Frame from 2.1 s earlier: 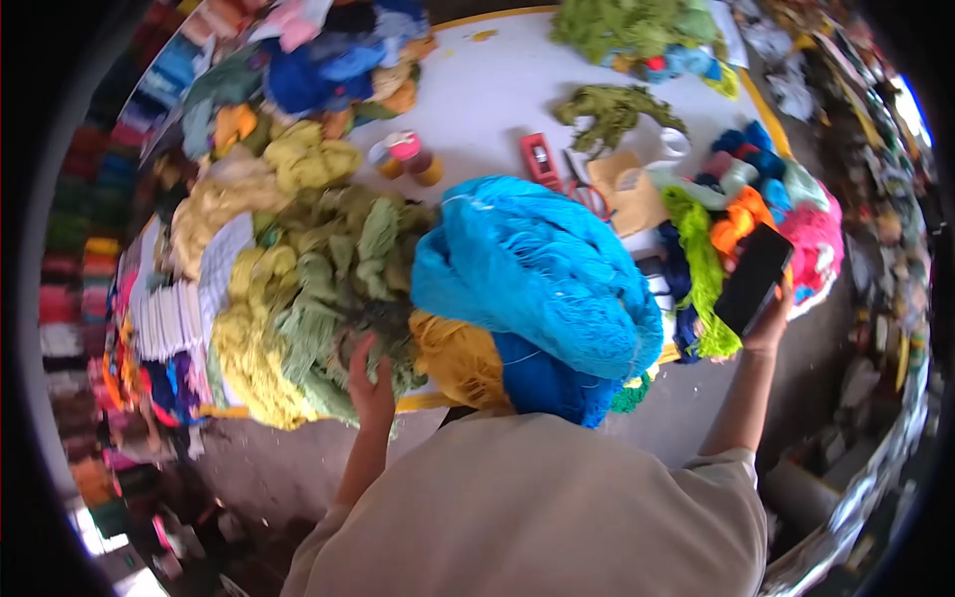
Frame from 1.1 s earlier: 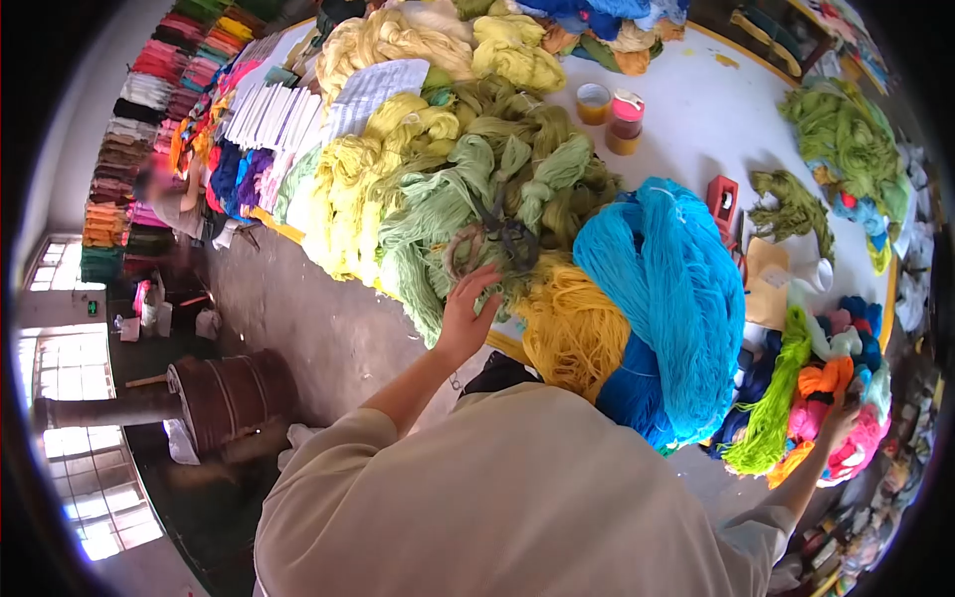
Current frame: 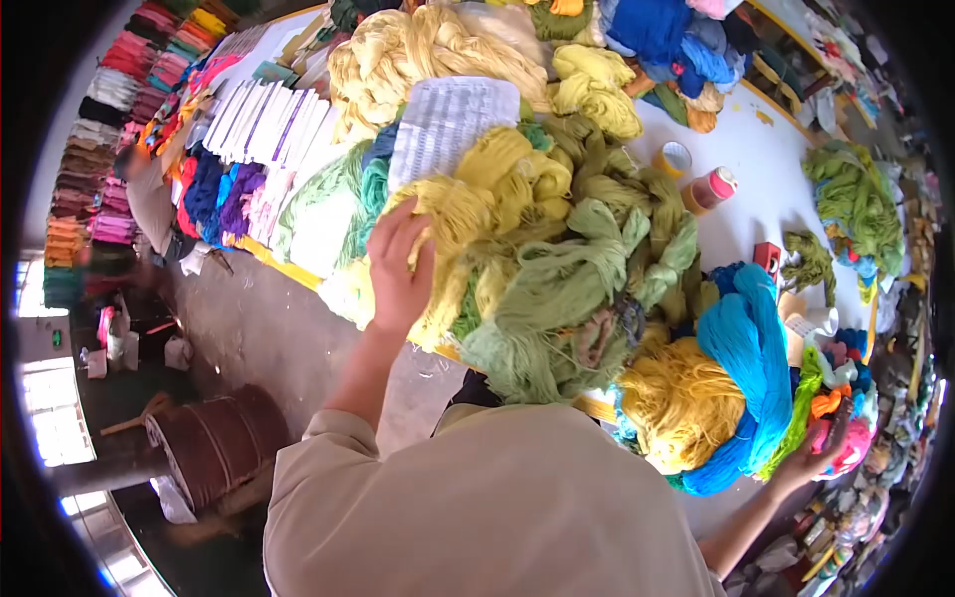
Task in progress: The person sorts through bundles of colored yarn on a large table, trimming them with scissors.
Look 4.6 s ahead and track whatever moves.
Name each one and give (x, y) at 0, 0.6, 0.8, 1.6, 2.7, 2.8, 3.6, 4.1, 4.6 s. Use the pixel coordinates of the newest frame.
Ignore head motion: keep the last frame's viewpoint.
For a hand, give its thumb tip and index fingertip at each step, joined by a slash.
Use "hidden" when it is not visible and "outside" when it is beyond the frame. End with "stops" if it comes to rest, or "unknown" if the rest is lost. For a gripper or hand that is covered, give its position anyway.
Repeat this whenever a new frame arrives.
black smartphone: (843, 409) (837, 429) stops
large scissors with wrapped handles: (613, 322) (620, 325) (622, 327) (629, 373) (771, 391) (766, 401) stops
long light green yarn skein: hidden hidden hidden (592, 222) (601, 260) (599, 265) (664, 298) (715, 315) (718, 429)
left hand: (431, 245)/(432, 221) (422, 213)/(426, 172) (421, 211)/(427, 171) (435, 209)/(434, 169) (573, 267)/(581, 246) (580, 263)/(581, 252) (624, 273)/(642, 253) (708, 289)/(704, 288) unknown
right hand: (823, 423)/(846, 418) (600, 322)/(622, 300) (604, 327)/(632, 300) (612, 371)/(644, 344) (741, 415)/(777, 407) (712, 402)/(751, 387) (693, 352)/(675, 337) (720, 373)/(697, 365) (703, 409)/(688, 399)

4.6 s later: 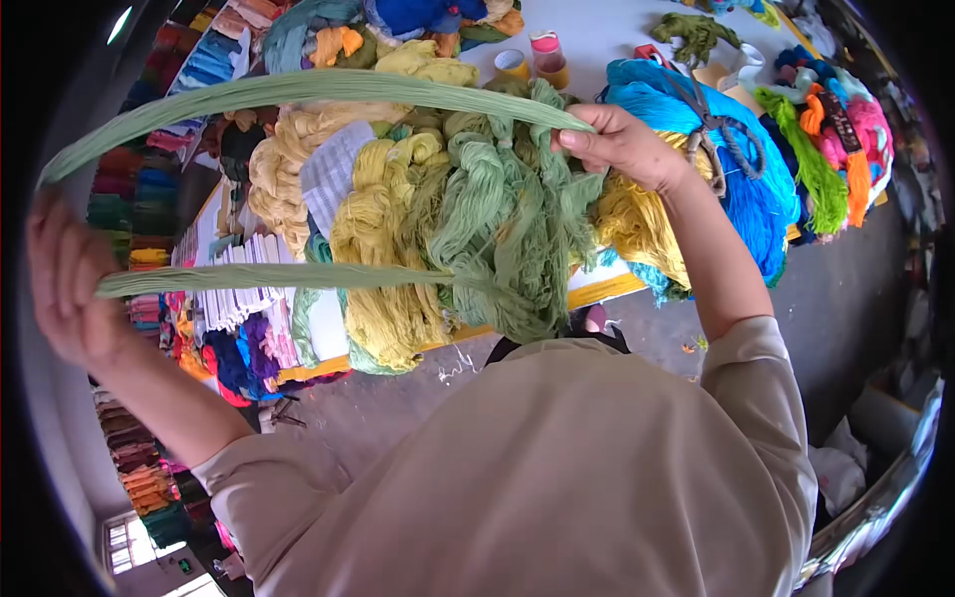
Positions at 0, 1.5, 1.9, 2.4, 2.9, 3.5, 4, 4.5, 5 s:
long light green yarn skein: (284, 90) (373, 171) (504, 208) (406, 240) (354, 290) (223, 365) (217, 417) (260, 333) (250, 320)

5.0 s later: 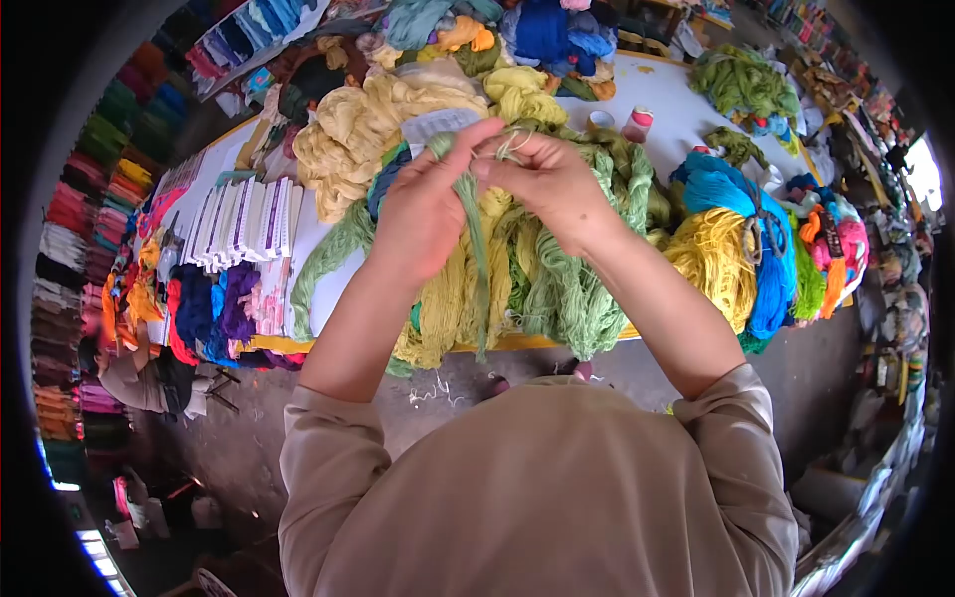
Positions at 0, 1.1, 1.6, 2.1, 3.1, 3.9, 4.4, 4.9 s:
long light green yarn skein: (466, 194) (325, 213) (544, 169) (412, 181) (591, 214) (347, 288) (525, 251) (268, 310)
left hand: (454, 140)/(486, 121) (209, 130)/(218, 119) (627, 161)/(642, 148) (364, 114)/(376, 109) (608, 227)/(614, 243) (191, 285)/(190, 295) (553, 248)/(560, 276) (187, 336)/(189, 336)
right hand: (478, 165)/(475, 164) (738, 115)/(714, 118) (680, 134)/(655, 140) (757, 175)/(750, 184) (804, 128)/(792, 132) (850, 203)/(847, 201) outside (644, 196)/(643, 195)

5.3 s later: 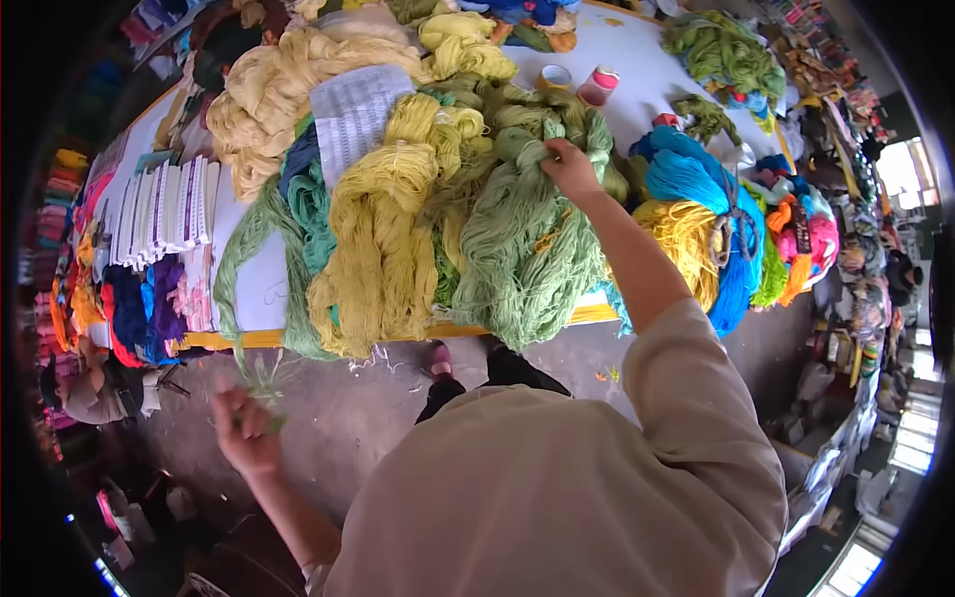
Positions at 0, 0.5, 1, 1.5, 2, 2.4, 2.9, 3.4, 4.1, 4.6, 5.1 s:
long light green yarn skein: (263, 400) (447, 305) (367, 384) (365, 393) (356, 353) (336, 328) (348, 395) (368, 470) (305, 434) (359, 311) (426, 297)
knotted light green yarn skein: (525, 154) (522, 280) (447, 351) (447, 397) (464, 378) (457, 378) hidden hidden hidden hidden hidden
knotted light green yarn skein: hidden (552, 149) (552, 149) (552, 149) (552, 149) hidden hidden hidden (564, 146) (637, 177) (520, 369)
left hand: (207, 401)/(218, 368) (514, 339)/(507, 265) (435, 394)/(413, 336) (432, 411)/(427, 389) (418, 359)/(414, 332) (438, 356)/(425, 325) unknown
right hand: (545, 164)/(547, 145) (564, 300)/(569, 267) (475, 370)/(466, 342) (485, 387)/(481, 360) (495, 375)/(490, 320) (508, 380)/(488, 314) unknown

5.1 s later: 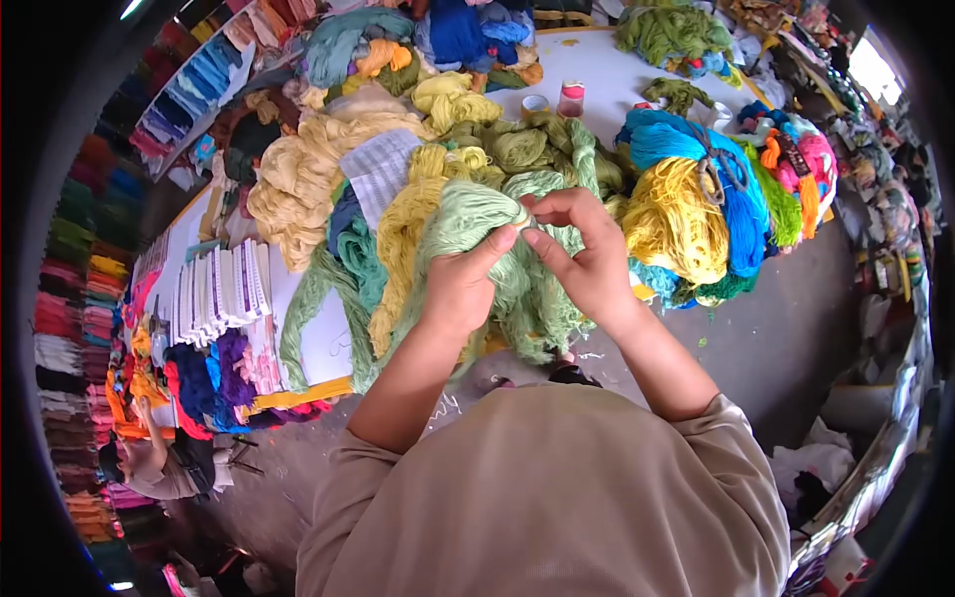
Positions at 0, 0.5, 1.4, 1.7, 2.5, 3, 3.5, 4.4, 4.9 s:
long light green yarn skein: (452, 227) (425, 256) (465, 275) (429, 277) (359, 293) (356, 313) (225, 212) (262, 409) (477, 302)
knotted light green yarn skein: (510, 221) (494, 280) (537, 253) (517, 268) (543, 211) (500, 219) (382, 144) hidden hidden
thick knotted light green yarn skein: (583, 154) (583, 154) (583, 154) (583, 154) (583, 154) (583, 154) (583, 154) (574, 145) (515, 258)
left hand: (507, 231)/(504, 206) (469, 265)/(477, 241) (529, 288)/(522, 243) (488, 285)/(486, 246) (392, 293)/(403, 273) (262, 175)/(287, 167) unknown
right hand: (531, 238)/(535, 210) (529, 258)/(520, 254) (547, 301)/(556, 284) (552, 258)/(544, 264) (663, 148)/(657, 165) (396, 147)/(390, 133) (405, 197)/(408, 197) (573, 156)/(582, 136) (550, 252)/(532, 210)

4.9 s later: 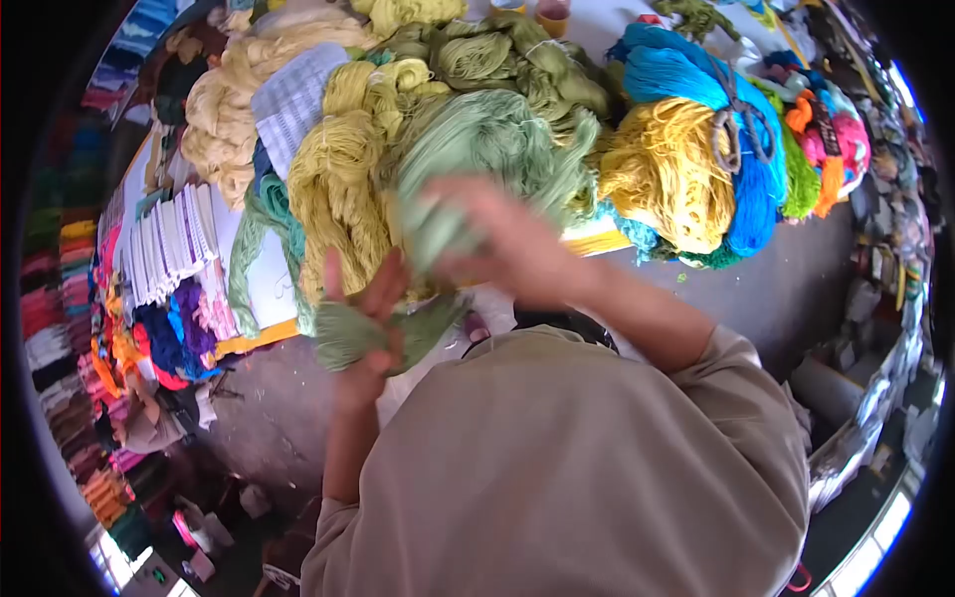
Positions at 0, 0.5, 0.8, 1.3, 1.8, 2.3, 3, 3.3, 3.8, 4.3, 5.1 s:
long light green yarn skein: (358, 336) (284, 447) (286, 444) (296, 409) (329, 362) (322, 318) (288, 412) (272, 405) (247, 420) (271, 406) (269, 431)
thick knotted light green yarn skein: (437, 227) (282, 418) (280, 432) (294, 416) (331, 329) (299, 308) (258, 491) (264, 495) (254, 496) (241, 483) (225, 496)
large light green yarn bundle: (495, 157) (495, 191) (606, 189) (687, 236) (545, 78) (518, 83) stops
left hand: (363, 353)/(312, 264) (282, 464)/(262, 400) (288, 449)/(278, 397) (311, 404)/(291, 358) (343, 347)/(321, 314) (356, 318)/(319, 257) (340, 407)/(262, 357) (326, 414)/(270, 354) (271, 394)/(240, 367) (316, 402)/(266, 354) (282, 392)/(242, 384)
right hand: (459, 263)/(430, 203) (481, 151)/(480, 101) (678, 187)/(667, 149) (772, 194)/(755, 149) outside (427, 225)/(407, 201) (327, 402)/(327, 362) (329, 390)/(317, 353) (347, 342)/(338, 315) (309, 374)/(303, 356) (314, 394)/(290, 345)

